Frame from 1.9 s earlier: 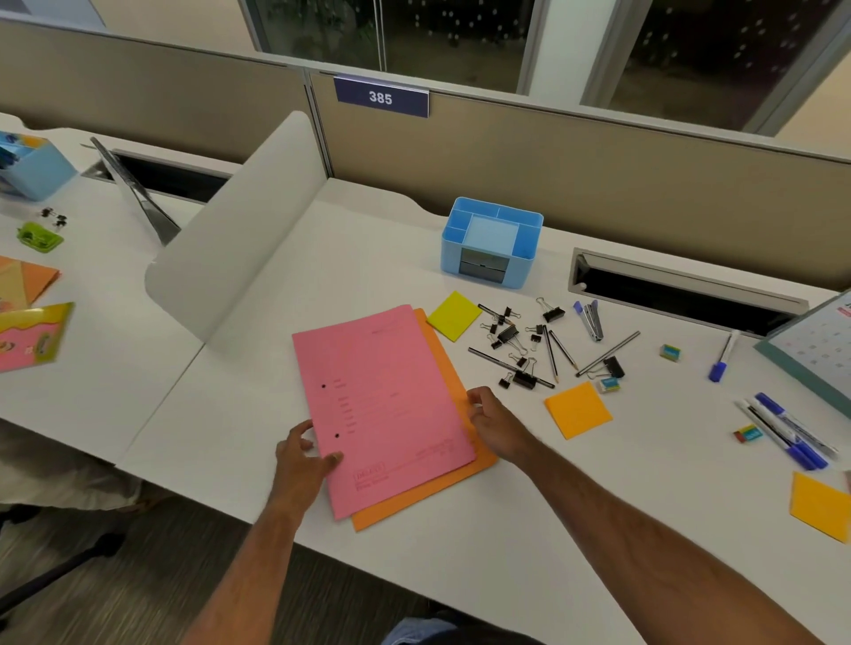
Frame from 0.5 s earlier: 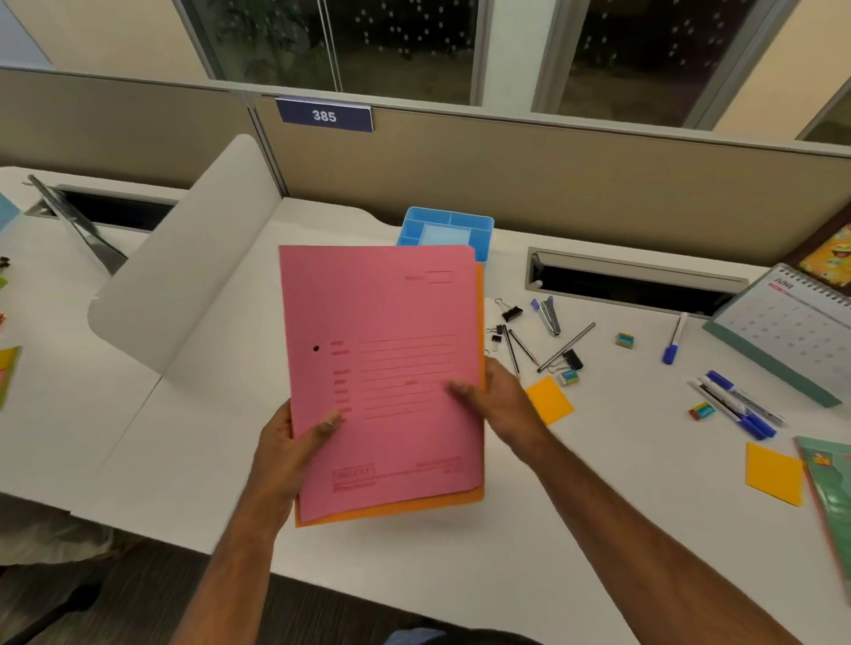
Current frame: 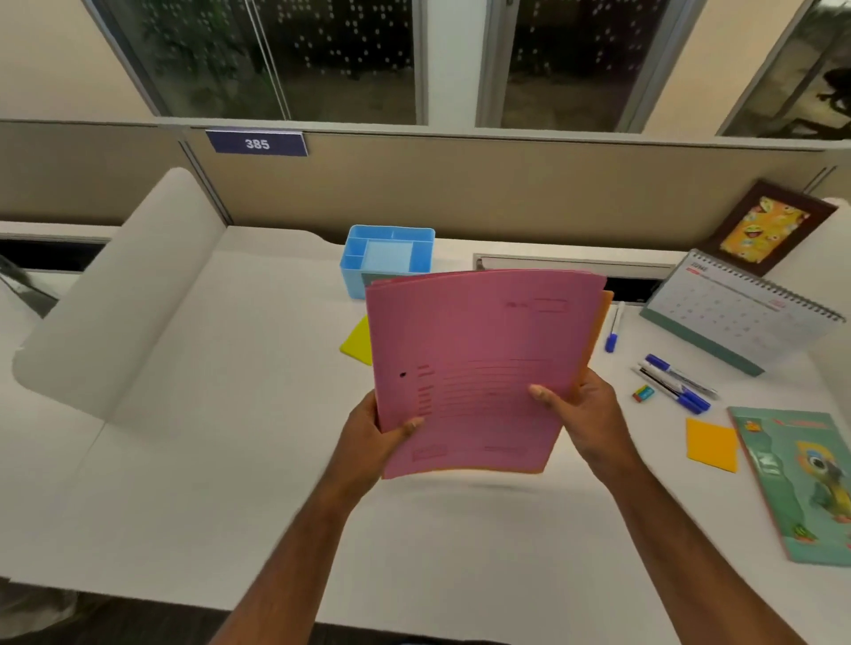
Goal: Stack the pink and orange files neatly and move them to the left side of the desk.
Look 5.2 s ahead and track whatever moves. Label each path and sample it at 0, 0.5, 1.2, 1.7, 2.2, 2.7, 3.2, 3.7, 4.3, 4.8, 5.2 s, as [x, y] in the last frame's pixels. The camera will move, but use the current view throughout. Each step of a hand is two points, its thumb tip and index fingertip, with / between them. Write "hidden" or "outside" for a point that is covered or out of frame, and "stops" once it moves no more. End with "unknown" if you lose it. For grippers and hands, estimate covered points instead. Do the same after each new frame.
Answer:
pink and orange files: [476, 372] [533, 409] [548, 419] [539, 403] [453, 355] [332, 338] [272, 309] [269, 306] [275, 320] [276, 322] [266, 323]
left hand: [425, 419]/[410, 390] [475, 417]/[466, 383] [487, 422]/[487, 396] [485, 441]/[478, 430] [413, 387]/[396, 371] [302, 362]/[279, 351] [241, 331]/[212, 310] [237, 318]/[221, 293] [242, 336]/[216, 325] [236, 349]/[211, 331] [265, 357]/[243, 337]
right hand: [533, 386]/[541, 363] [582, 412]/[608, 383] [594, 420]/[616, 405] [581, 425]/[584, 422] [515, 401]/[521, 381] [395, 392]/[401, 348] [334, 371]/[342, 321] [317, 372]/[324, 331] [306, 389]/[332, 342] [297, 385]/[332, 342] [323, 387]/[340, 350]

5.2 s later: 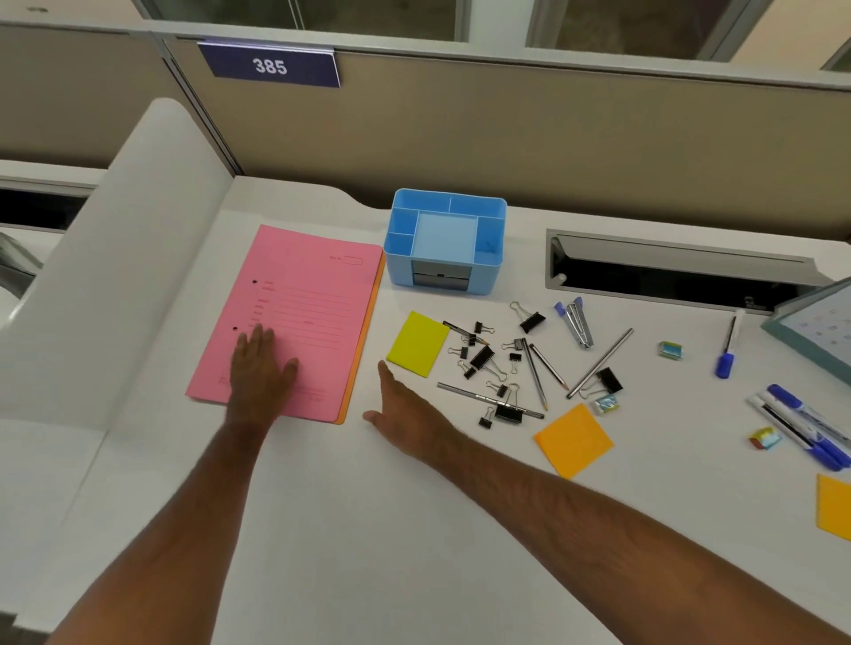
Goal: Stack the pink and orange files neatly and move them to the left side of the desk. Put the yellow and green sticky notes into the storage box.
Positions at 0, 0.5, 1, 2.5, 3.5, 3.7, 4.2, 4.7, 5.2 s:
orange sticky note pad: [573, 440] [573, 440] [573, 440] [589, 421] [506, 232] [502, 235] [493, 242] stops
left hand: [292, 360]/[264, 333] [397, 425]/[374, 394] [509, 472]/[496, 442] [570, 475]/[539, 427] [556, 481]/[539, 431] [557, 481]/[540, 432] [560, 483]/[541, 434] [585, 485]/[551, 433] [740, 499]/[717, 464]
right hand: [366, 412]/[385, 360] [469, 456]/[477, 418] [572, 470]/[590, 439] [623, 419]/[626, 413] [517, 240]/[516, 226] [512, 247]/[509, 234] [569, 326]/[567, 309] [691, 438]/[692, 425] outside

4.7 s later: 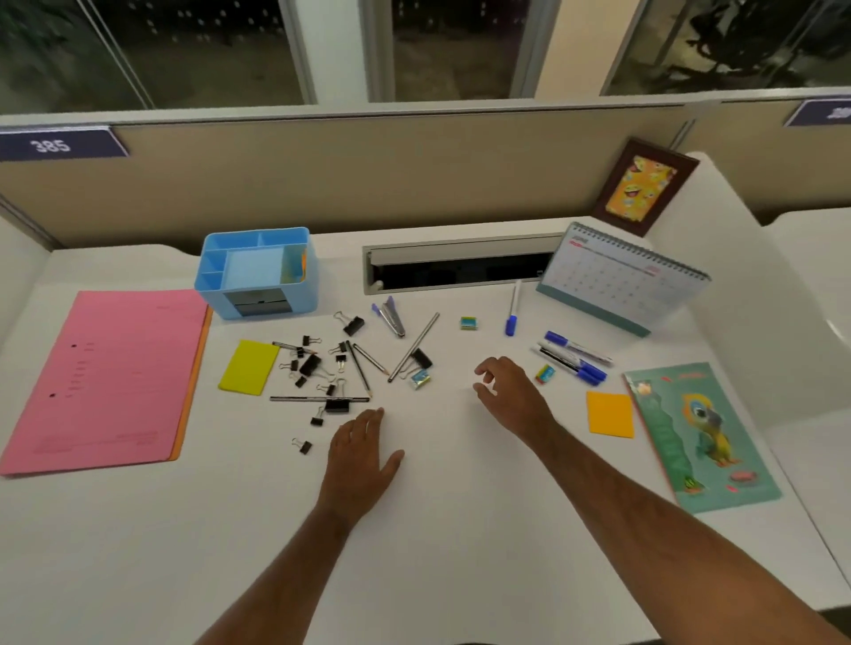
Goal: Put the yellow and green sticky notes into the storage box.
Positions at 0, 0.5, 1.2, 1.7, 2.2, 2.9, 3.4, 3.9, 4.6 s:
orange sticky note pad: [610, 414] [610, 414] [612, 415] [570, 418] [491, 418] [345, 333] [285, 252] [289, 262] [292, 264]
left hand: [399, 448]/[375, 414] [506, 421]/[494, 401] [599, 396]/[574, 404] [564, 428]/[557, 424] [468, 422]/[442, 404] [265, 432]/[228, 421] [269, 428]/[228, 406] [266, 403]/[213, 388] [263, 379]/[222, 383]
right hand: [478, 386]/[478, 376] [605, 421]/[619, 410] [614, 446]/[632, 417] [585, 431]/[591, 417] [503, 419]/[505, 419] [365, 341]/[364, 335] [306, 256]/[308, 247] [298, 269]/[313, 249] [340, 316]/[347, 304]

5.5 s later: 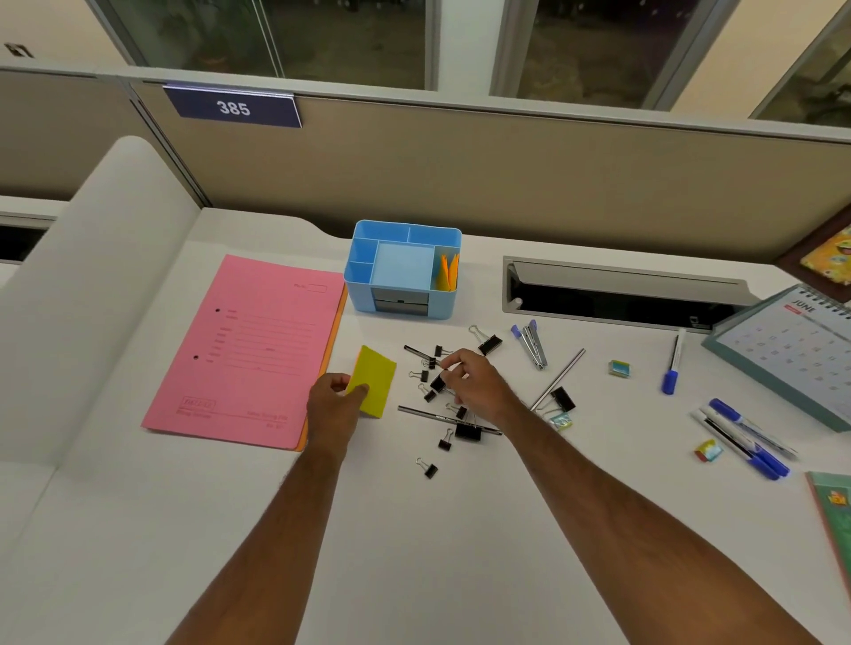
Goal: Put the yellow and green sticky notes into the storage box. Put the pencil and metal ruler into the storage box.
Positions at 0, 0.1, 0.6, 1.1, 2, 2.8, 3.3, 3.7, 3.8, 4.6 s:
yellow-green sticky note pad: [372, 380] [371, 384] [415, 370] [469, 268] [445, 274] stops
long striped pencil: [449, 420] [449, 420] [449, 420] [449, 420] [449, 420] [451, 420] [457, 437] [460, 431] [459, 428] [510, 345]
left hand: [368, 386]/[355, 383] [365, 389]/[353, 385] [395, 366]/[385, 357] [379, 374]/[364, 343] [383, 380]/[366, 349] [405, 413]/[404, 405] [394, 469]/[388, 456] [392, 468]/[390, 456] [394, 467]/[393, 454] [415, 360]/[415, 357]
right hand: [446, 373]/[444, 370] [440, 380]/[438, 374] [429, 356]/[431, 353] [494, 260]/[483, 251] [462, 266]/[459, 256] [547, 389]/[542, 390] [532, 424]/[530, 426] [516, 437]/[511, 434] [512, 437]/[506, 431] [508, 359]/[508, 355]

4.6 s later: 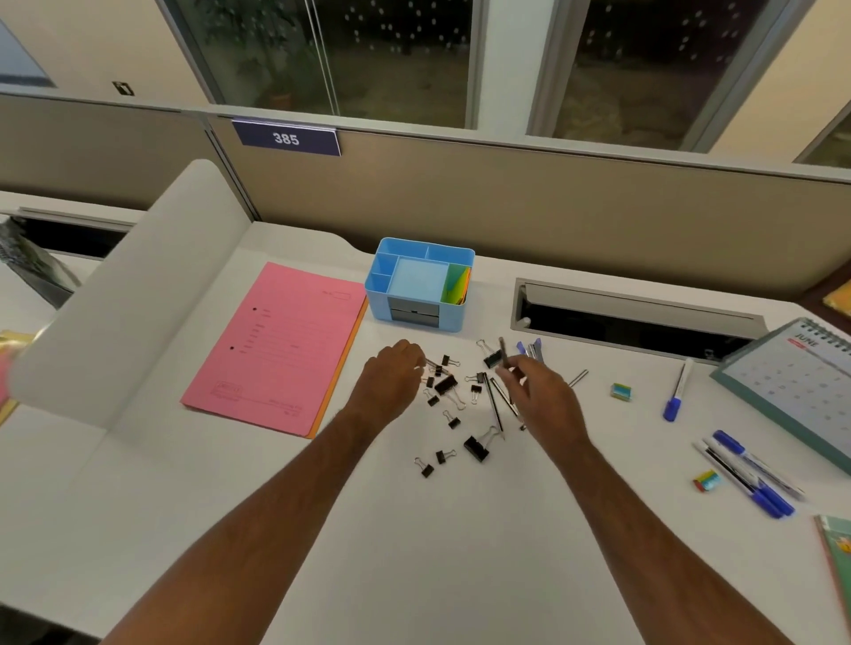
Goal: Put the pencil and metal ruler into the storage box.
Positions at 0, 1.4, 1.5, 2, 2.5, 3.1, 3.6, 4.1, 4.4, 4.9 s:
long striped pencil: [505, 355] [412, 228] [409, 231] [399, 254] stops
short striped pencil: [431, 363] [397, 329] [391, 312] [377, 251] hidden hidden hidden hidden hidden hidden
short striped pencil: [495, 406] [495, 406] [495, 406] [495, 406] [495, 406] [495, 406] [495, 406] [499, 424] [499, 420] [506, 419]
short striped pencil: [505, 398] [505, 398] [505, 398] [505, 398] [505, 398] [505, 398] [505, 398] [510, 399] [520, 384] [538, 377]
left hand: [419, 363]/[420, 361] [390, 340]/[387, 345] [389, 321]/[386, 328] [378, 256]/[374, 258] [368, 263]/[368, 253] [407, 340]/[402, 330] [488, 396]/[493, 391] [488, 409]/[493, 402] stops
right hand: [501, 367]/[504, 364] [413, 223]/[410, 227] [409, 223]/[408, 228] [398, 250]/[397, 252] [409, 254]/[409, 248] [476, 310]/[474, 313] [512, 400]/[515, 403] [521, 406]/[528, 406] [529, 403]/[534, 401] [546, 403]/[550, 399]

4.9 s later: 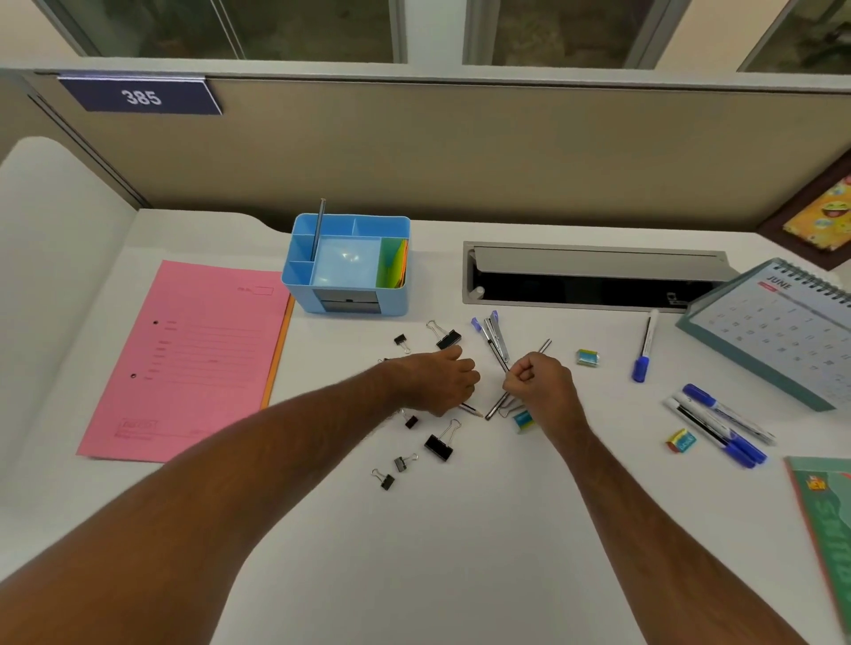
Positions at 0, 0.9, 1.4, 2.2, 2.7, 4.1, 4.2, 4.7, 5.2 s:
short striped pencil: [468, 408] [287, 216] [290, 229] [294, 247] stops
short striped pencil: [497, 356] [405, 290] [354, 267] [307, 242] hidden hidden hidden hidden hidden
long striped pencil: [512, 388] [512, 388] [512, 388] [512, 388] [512, 388] [521, 383] [522, 375] [474, 292] [336, 205]
left hand: [447, 402]/[454, 389] [287, 231]/[280, 231] [297, 240]/[291, 241] [283, 276]/[280, 271] [290, 294]/[272, 283] [474, 409]/[468, 403] [470, 410]/[464, 403] [423, 351]/[419, 333] [319, 326]/[293, 278]
right hand: [509, 385]/[512, 379] [427, 301]/[428, 300] [379, 268]/[380, 268] [312, 241]/[313, 228] [391, 281]/[393, 283] [548, 356]/[559, 378] [547, 348]/[554, 374] [489, 274]/[483, 285] [351, 194]/[349, 200]

